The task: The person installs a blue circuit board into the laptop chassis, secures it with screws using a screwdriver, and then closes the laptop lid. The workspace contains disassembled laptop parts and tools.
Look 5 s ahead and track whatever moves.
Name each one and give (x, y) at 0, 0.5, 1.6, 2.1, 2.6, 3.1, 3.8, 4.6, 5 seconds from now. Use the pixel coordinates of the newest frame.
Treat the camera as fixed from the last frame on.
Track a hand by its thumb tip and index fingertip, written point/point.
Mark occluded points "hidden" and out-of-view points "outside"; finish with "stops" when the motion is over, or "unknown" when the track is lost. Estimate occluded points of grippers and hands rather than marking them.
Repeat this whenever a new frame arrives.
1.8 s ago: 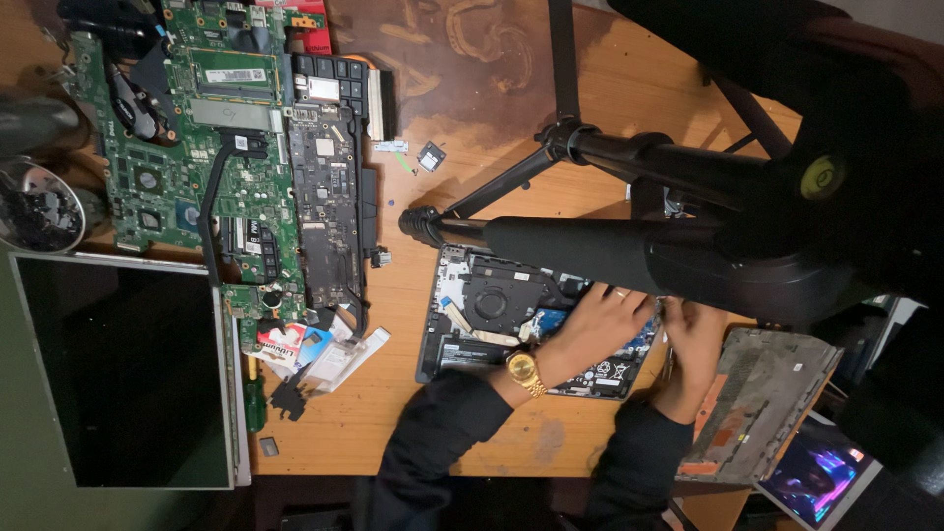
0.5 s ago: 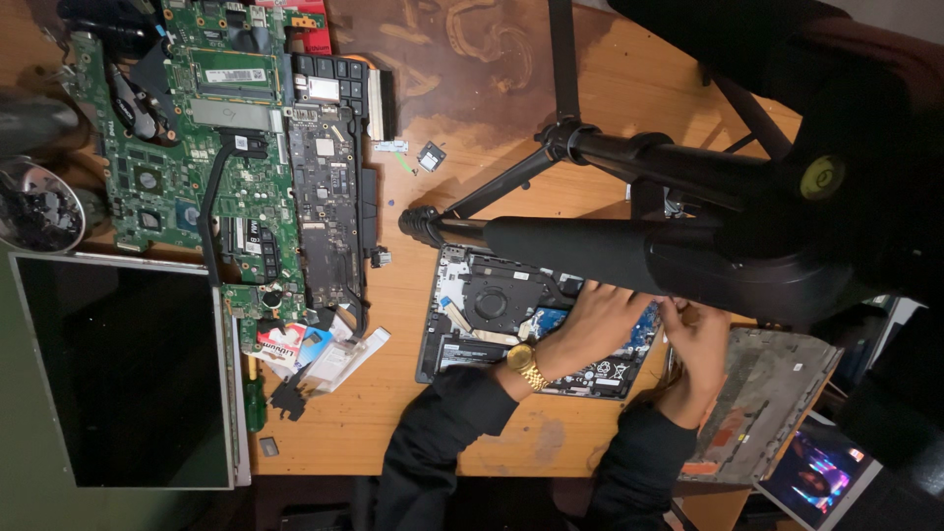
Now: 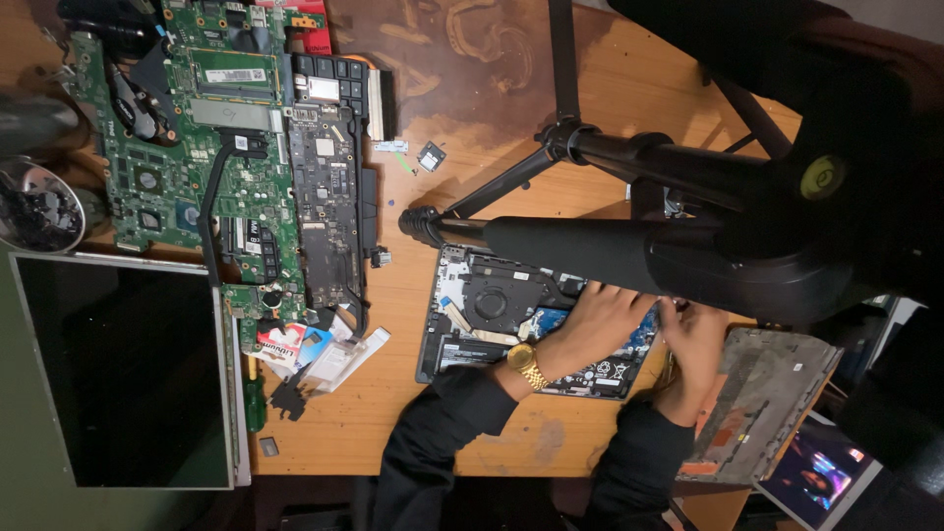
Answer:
left hand: (635, 310)/(655, 288) (634, 313)/(651, 293) (635, 322)/(636, 312) (640, 315)/(658, 294) (544, 334)/(551, 323) (554, 341)/(563, 327) (546, 345)/(557, 341) (554, 348)/(553, 342) (544, 358)/(545, 346)
right hand: (663, 298)/(673, 289) (665, 297)/(671, 290) (665, 297)/(666, 291) (688, 302)/(692, 293) (600, 363)/(604, 349) (567, 357)/(574, 344) (566, 354)/(569, 345) (565, 358)/(570, 349) (568, 362)/(571, 350)

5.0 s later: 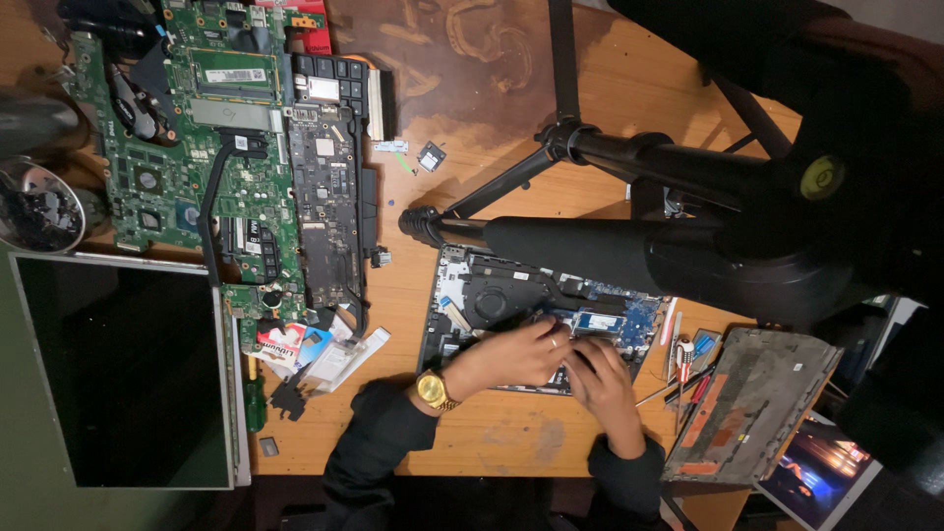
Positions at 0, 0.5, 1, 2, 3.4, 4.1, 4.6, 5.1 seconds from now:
stars-and-stripes screwdriver: (683, 361) (683, 361) (683, 361) (683, 361) (683, 361) (684, 359) (704, 386) (787, 486)
left hand: (544, 358)/(544, 346) (552, 366)/(568, 357) (557, 360)/(569, 344) (571, 356)/(573, 346) (569, 361)/(576, 343) (565, 369)/(577, 352) (566, 364)/(580, 349) (578, 368)/(594, 359)
right hand: (567, 363)/(571, 351) (683, 378)/(697, 368) (587, 357)/(591, 352) (600, 369)/(592, 354) (591, 352)/(606, 351) (684, 361)/(688, 365) (695, 387)/(712, 379) (806, 488)/(842, 487)

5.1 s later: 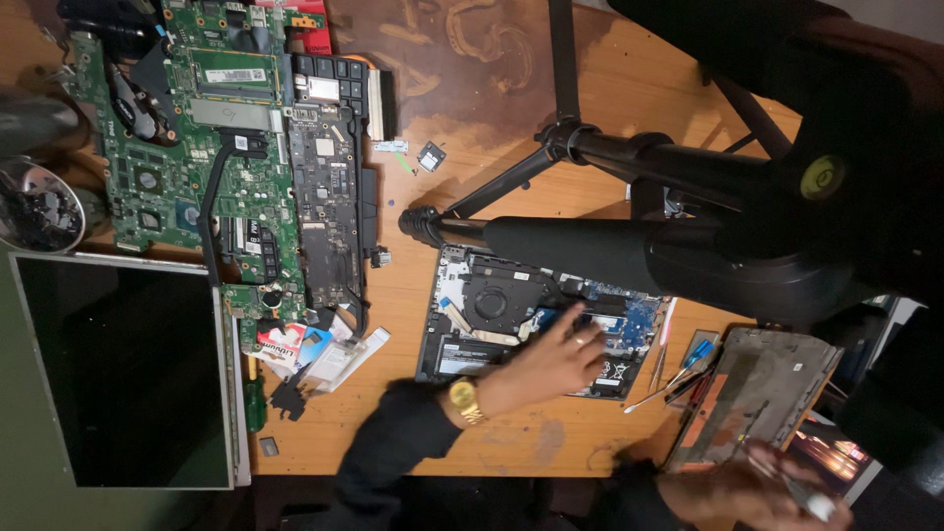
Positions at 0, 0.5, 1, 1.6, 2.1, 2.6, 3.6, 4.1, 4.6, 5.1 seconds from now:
stars-and-stripes screwdriver: (789, 485) (754, 429) (736, 412) (736, 422) (728, 432) (728, 436) (732, 420) (768, 420) (757, 407) (741, 419)
left hand: (580, 368)/(596, 358) (646, 366)/(673, 372) (648, 366)/(655, 368) (657, 375)/(667, 368) (652, 370)/(666, 366) (648, 370)/(662, 366) (646, 367)/(656, 362) (639, 351)/(669, 345) stops
right hand: (808, 487)/(844, 487) (744, 426)/(798, 420) (674, 374)/(679, 363) (676, 383)/(685, 377) (671, 387)/(681, 381) (673, 393)/(683, 387) (674, 388)/(683, 376) (717, 391)/(718, 375) (699, 373)/(699, 361) (691, 381)/(694, 372)

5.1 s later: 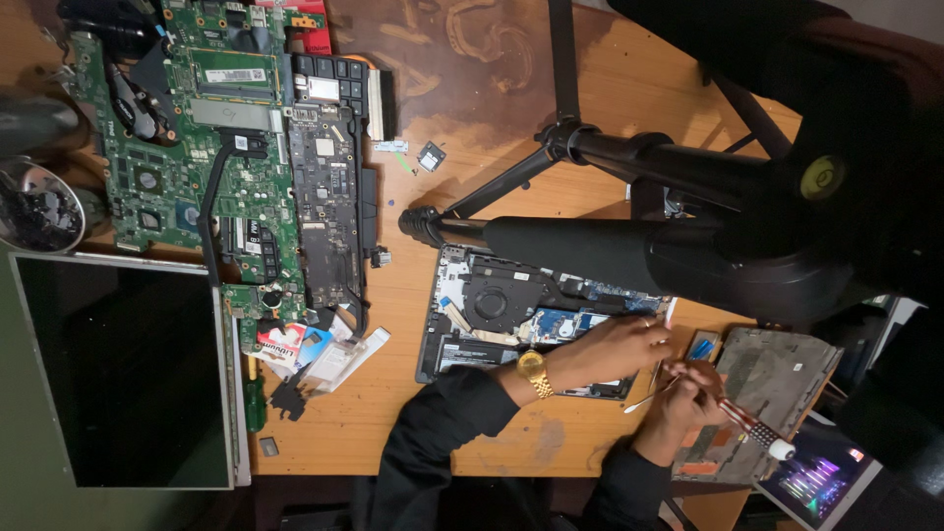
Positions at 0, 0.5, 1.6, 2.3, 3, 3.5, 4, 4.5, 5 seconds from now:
stars-and-stripes screwdriver: (740, 419) (736, 418) (737, 428) (736, 443) (682, 427) (623, 402) (624, 412) stops
left hand: (643, 354)/(666, 351) (648, 359)/(658, 356) (649, 359)/(662, 354) (656, 374)/(670, 371) (569, 358)/(575, 346) (563, 357)/(562, 350) stops
right hand: (690, 381)/(694, 372) (683, 380)/(688, 372) (687, 379)/(697, 375) (685, 394)/(695, 391) (613, 386)/(610, 376) (568, 364)/(569, 359) (573, 374)/(579, 373) (572, 378)/(576, 376) (572, 383)/(580, 377)

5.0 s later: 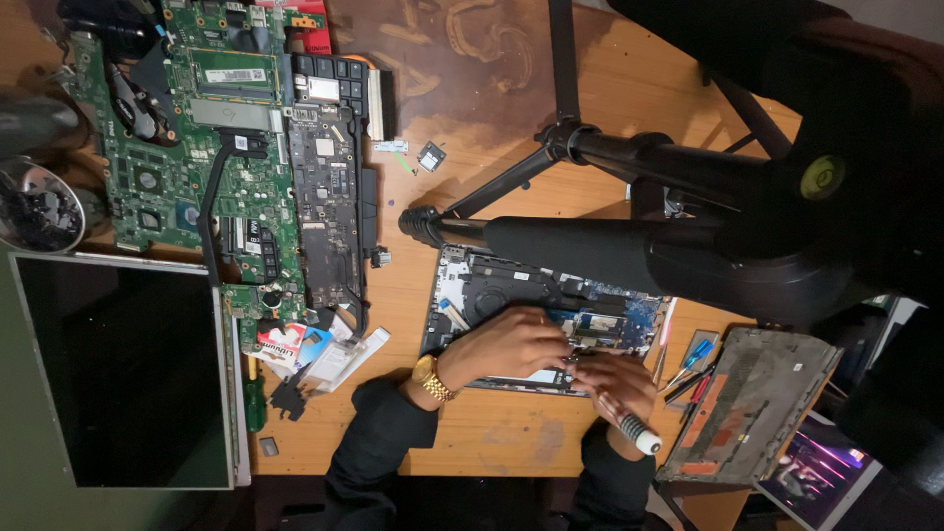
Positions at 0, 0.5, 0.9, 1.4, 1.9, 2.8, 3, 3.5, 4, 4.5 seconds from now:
stars-and-stripes screwdriver: (619, 417) (618, 425) (615, 423) (611, 425) (611, 425) (611, 423) (612, 425) (614, 425) (716, 458) (686, 387)
left hand: (564, 361)/(565, 356) (563, 362)/(561, 356) (563, 364)/(565, 355) (565, 366)/(562, 361) (564, 367)/(559, 364) (565, 368)/(564, 361) (563, 367)/(560, 359) (560, 363)/(558, 359) (554, 339)/(565, 331) (548, 322)/(562, 302)
right hand: (572, 384)/(580, 378) (568, 385)/(579, 376) (570, 387)/(579, 378) (565, 391)/(573, 379) (570, 390)/(575, 380) (572, 390)/(576, 379) (568, 389)/(577, 379) (565, 386)/(571, 378) (695, 439)/(650, 406) (636, 347)/(642, 339)

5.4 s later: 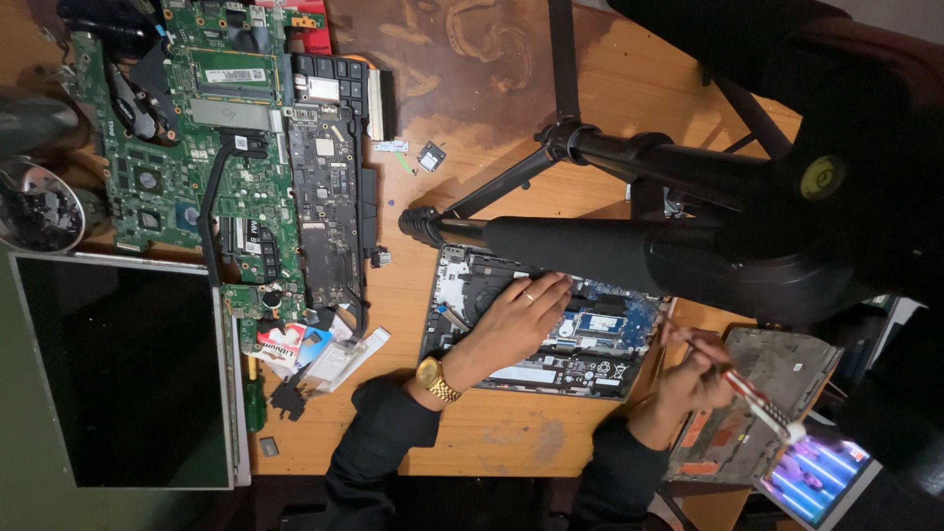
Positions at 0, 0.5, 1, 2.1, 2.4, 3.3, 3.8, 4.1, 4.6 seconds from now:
stars-and-stripes screwdriver: (748, 394) (722, 369) (696, 376) (732, 398) (720, 351) (685, 315) stops
gray laptop bottom cover with copper patches: (749, 413) (749, 413) (749, 413) (749, 413) (749, 413) (749, 413) (756, 404) (757, 404) (806, 428)
left hand: (548, 320)/(564, 296) (548, 320)/(562, 297) (624, 315)/(636, 305) (636, 318)/(643, 299) (623, 323)/(637, 304) (618, 330)/(627, 307) stops
right hand: (696, 359)/(697, 342) (676, 331)/(676, 324) (658, 330)/(659, 325) (691, 357)/(690, 347) (710, 361)/(712, 349) (680, 418)/(714, 420) (687, 419)/(703, 415) (687, 420)/(698, 418) (747, 503)/(752, 493)

